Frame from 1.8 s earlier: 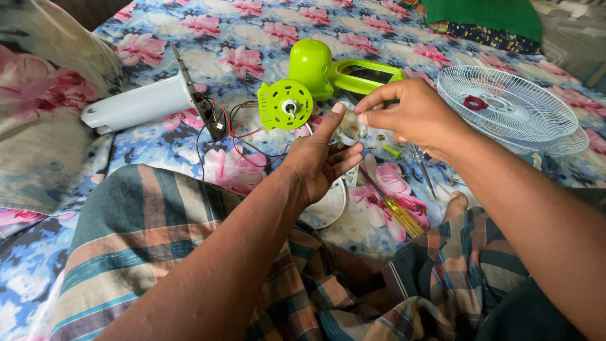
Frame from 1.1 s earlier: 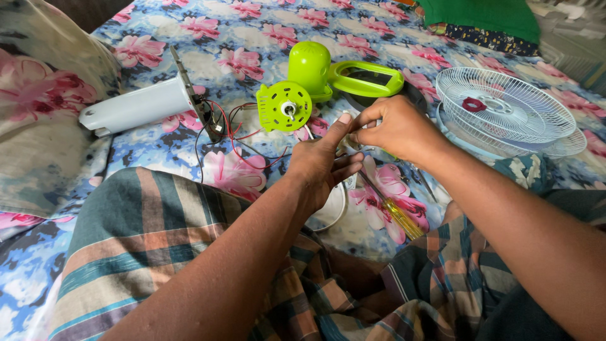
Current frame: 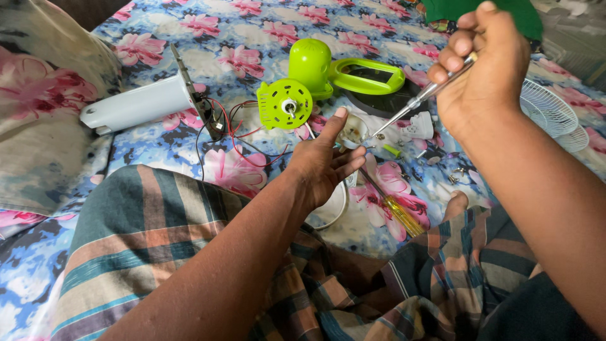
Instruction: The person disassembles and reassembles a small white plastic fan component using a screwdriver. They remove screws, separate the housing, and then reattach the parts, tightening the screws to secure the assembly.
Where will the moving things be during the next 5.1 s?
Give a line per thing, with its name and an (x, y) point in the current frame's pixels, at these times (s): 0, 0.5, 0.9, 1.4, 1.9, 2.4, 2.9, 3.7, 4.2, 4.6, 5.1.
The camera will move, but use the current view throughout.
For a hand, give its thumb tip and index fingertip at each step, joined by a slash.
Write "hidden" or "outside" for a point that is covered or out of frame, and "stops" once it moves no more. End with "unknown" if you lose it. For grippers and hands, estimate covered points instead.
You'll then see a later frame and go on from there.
white plastic gearbox housing: (352, 131) (365, 136) (366, 137) (367, 138) (366, 138) (366, 136) (369, 140) (340, 131) (333, 114) (327, 111) (311, 126)
thin clear-handled screwdriver: (419, 99) (420, 94) (421, 94) (420, 94) (420, 95) (424, 95) (424, 95) (395, 106) (388, 131) (371, 141) (358, 155)
left hand: (342, 112)/(349, 132) (355, 115)/(357, 140) (356, 117)/(357, 143) (357, 117)/(360, 141) (356, 117)/(361, 141) (356, 115)/(361, 139) (360, 118)/(363, 144) (341, 115)/(337, 131) (346, 117)/(330, 121) (341, 125)/(319, 100) (289, 94)/(303, 101)
right hand: (482, 11)/(468, 28) (494, 2)/(473, 27) (491, 2)/(468, 31) (491, 1)/(468, 30) (493, 6)/(469, 32) (504, 6)/(477, 32) (497, 2)/(470, 32) (395, 109)/(392, 101) (393, 139)/(394, 131) (375, 149)/(377, 158) (350, 159)/(359, 159)

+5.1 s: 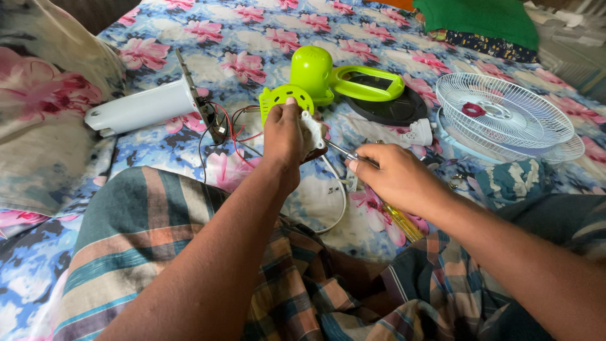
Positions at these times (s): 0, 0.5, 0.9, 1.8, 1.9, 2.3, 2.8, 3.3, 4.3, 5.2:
thin clear-handled screwdriver: (358, 159) (356, 166) (352, 167) (356, 164) (347, 157) (360, 171) (359, 173) (355, 167) stops
left hand: (291, 101)/(304, 108) (287, 103)/(311, 107) (287, 99)/(309, 105) (296, 97)/(305, 102) (295, 97)/(303, 104) (293, 93)/(307, 99) (296, 93)/(307, 100) (295, 96)/(306, 103) (294, 95)/(307, 100) (295, 104)/(320, 105)
right hand: (350, 164)/(358, 164) (351, 160)/(335, 175) (348, 162)/(337, 174) (352, 152)/(343, 167) (351, 155)/(342, 170) (343, 157)/(336, 167) (345, 162)/(339, 172) (347, 154)/(341, 167) (353, 153)/(338, 165) (354, 149)/(334, 158)

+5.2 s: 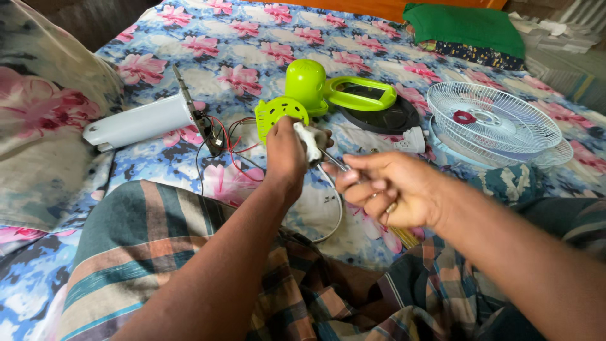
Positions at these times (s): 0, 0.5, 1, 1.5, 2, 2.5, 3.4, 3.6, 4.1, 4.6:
white plastic gearbox housing: (310, 142) (304, 148) (305, 150) (309, 146) (311, 148) (294, 149) (292, 146) (304, 145) (355, 132) (345, 142)
thin clear-handled screwdriver: (352, 175) (355, 162) (349, 165) (356, 164) (358, 180) (362, 178) (359, 238) stops
left hand: (290, 117)/(314, 117) (300, 130)/(315, 130) (297, 131)/(315, 129) (288, 118)/(303, 121) (291, 114)/(305, 124) (274, 126)/(300, 122) (276, 132)/(298, 120) (286, 134)/(304, 124) (324, 129)/(330, 121) (322, 141)/(331, 143)
right hand: (348, 159)/(328, 169) (356, 172)/(344, 156) (347, 175)/(340, 157) (348, 173)/(346, 159) (344, 169)/(329, 179) (362, 187)/(352, 192) (343, 216)/(345, 209) (333, 179)/(336, 165) (352, 147)/(351, 145) (346, 165)/(351, 122)

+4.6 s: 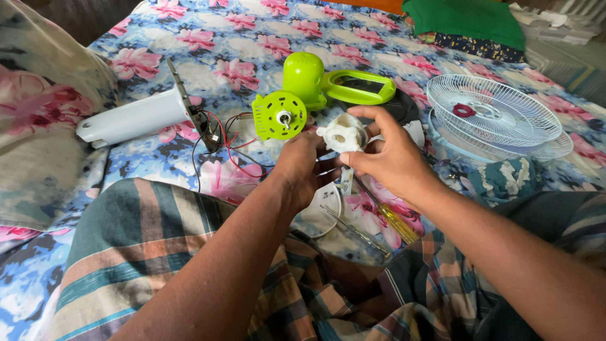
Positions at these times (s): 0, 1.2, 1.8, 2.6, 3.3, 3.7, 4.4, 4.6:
white plastic gearbox housing: (343, 134) (321, 150) (323, 152) (322, 141) (327, 139) (325, 146) (328, 151) (328, 150)
small round grey gear: hidden hidden hidden hidden (400, 107) (341, 145) (340, 155) (339, 156)
left hand: (319, 134)/(329, 136) (300, 125)/(328, 142) (302, 130)/(331, 145) (305, 121)/(331, 135) (309, 118)/(347, 128) (309, 124)/(346, 137) (308, 123)/(346, 144) (307, 123)/(342, 143)
right hand: (344, 158)/(349, 114) (504, 145)/(498, 150) (556, 245)/(563, 253) (549, 238)/(565, 246) (413, 122)/(407, 105) (350, 160)/(343, 136) (351, 170)/(348, 142) (353, 171)/(350, 152)

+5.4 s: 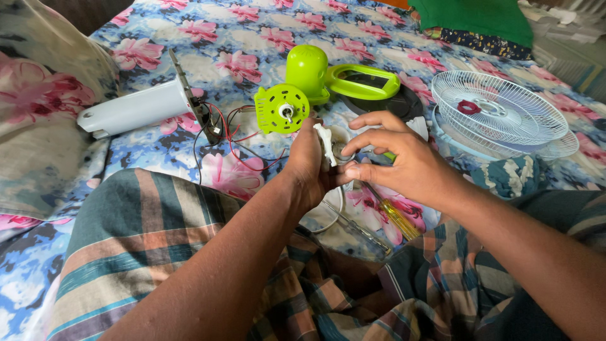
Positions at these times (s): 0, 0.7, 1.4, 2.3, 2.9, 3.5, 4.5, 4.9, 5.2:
white plastic gearbox housing: (330, 144) (292, 121) (288, 122) (291, 123) (292, 125) (296, 124) (314, 130) (319, 131) (321, 133)
small round grey gear: (342, 152) (301, 126) (298, 125) (299, 128) (300, 130) (305, 129) (324, 133) (331, 136) hidden
white gearbox cover with shaft: hidden hidden (349, 175) (350, 177) (358, 157) (368, 108) (357, 113) (347, 117) (344, 123)
left hand: (311, 113)/(344, 136) (268, 101)/(309, 110) (262, 101)/(302, 108) (260, 100)/(304, 112) (260, 101)/(302, 115) (265, 102)/(307, 113) (294, 110)/(323, 117) (299, 109)/(326, 117) (300, 109)/(324, 114)
right hand: (351, 175)/(346, 155) (400, 119)/(398, 117) (360, 175)/(358, 162) (353, 188)/(350, 171) (356, 157)/(356, 152) (382, 104)/(369, 99) (364, 113)/(354, 98) (347, 134)/(346, 109) (341, 142)/(343, 111)

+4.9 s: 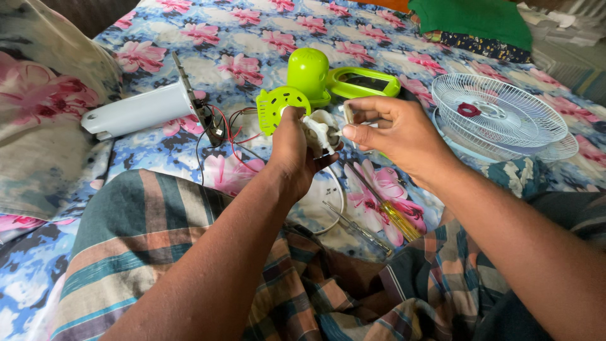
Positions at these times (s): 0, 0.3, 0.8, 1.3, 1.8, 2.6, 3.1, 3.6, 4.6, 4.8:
white plastic gearbox housing: (320, 132) (322, 133) (319, 138) (327, 147) (323, 146) (320, 147) (324, 140) (322, 146) (345, 103) (341, 103)
white gearbox cover with shaft: (347, 117) (345, 123) (342, 138) (343, 143) (336, 144) (333, 147) (335, 138) (333, 146) (347, 120) (343, 121)
left hand: (300, 110)/(327, 117) (301, 109)/(325, 114) (298, 120)/(325, 121) (317, 118)/(336, 126) (309, 121)/(335, 133) (304, 121)/(328, 131) (309, 116)/(340, 134) (309, 121)/(336, 138) (337, 100)/(339, 76) (338, 105)/(339, 82)
right hand: (348, 133)/(346, 109) (341, 141)/(343, 111) (344, 138)/(343, 119) (349, 135)/(353, 123) (356, 133)/(357, 134) (346, 139)/(350, 138) (355, 134)/(356, 134) (347, 140)/(349, 140) (352, 127)/(355, 94) (356, 125)/(357, 94)

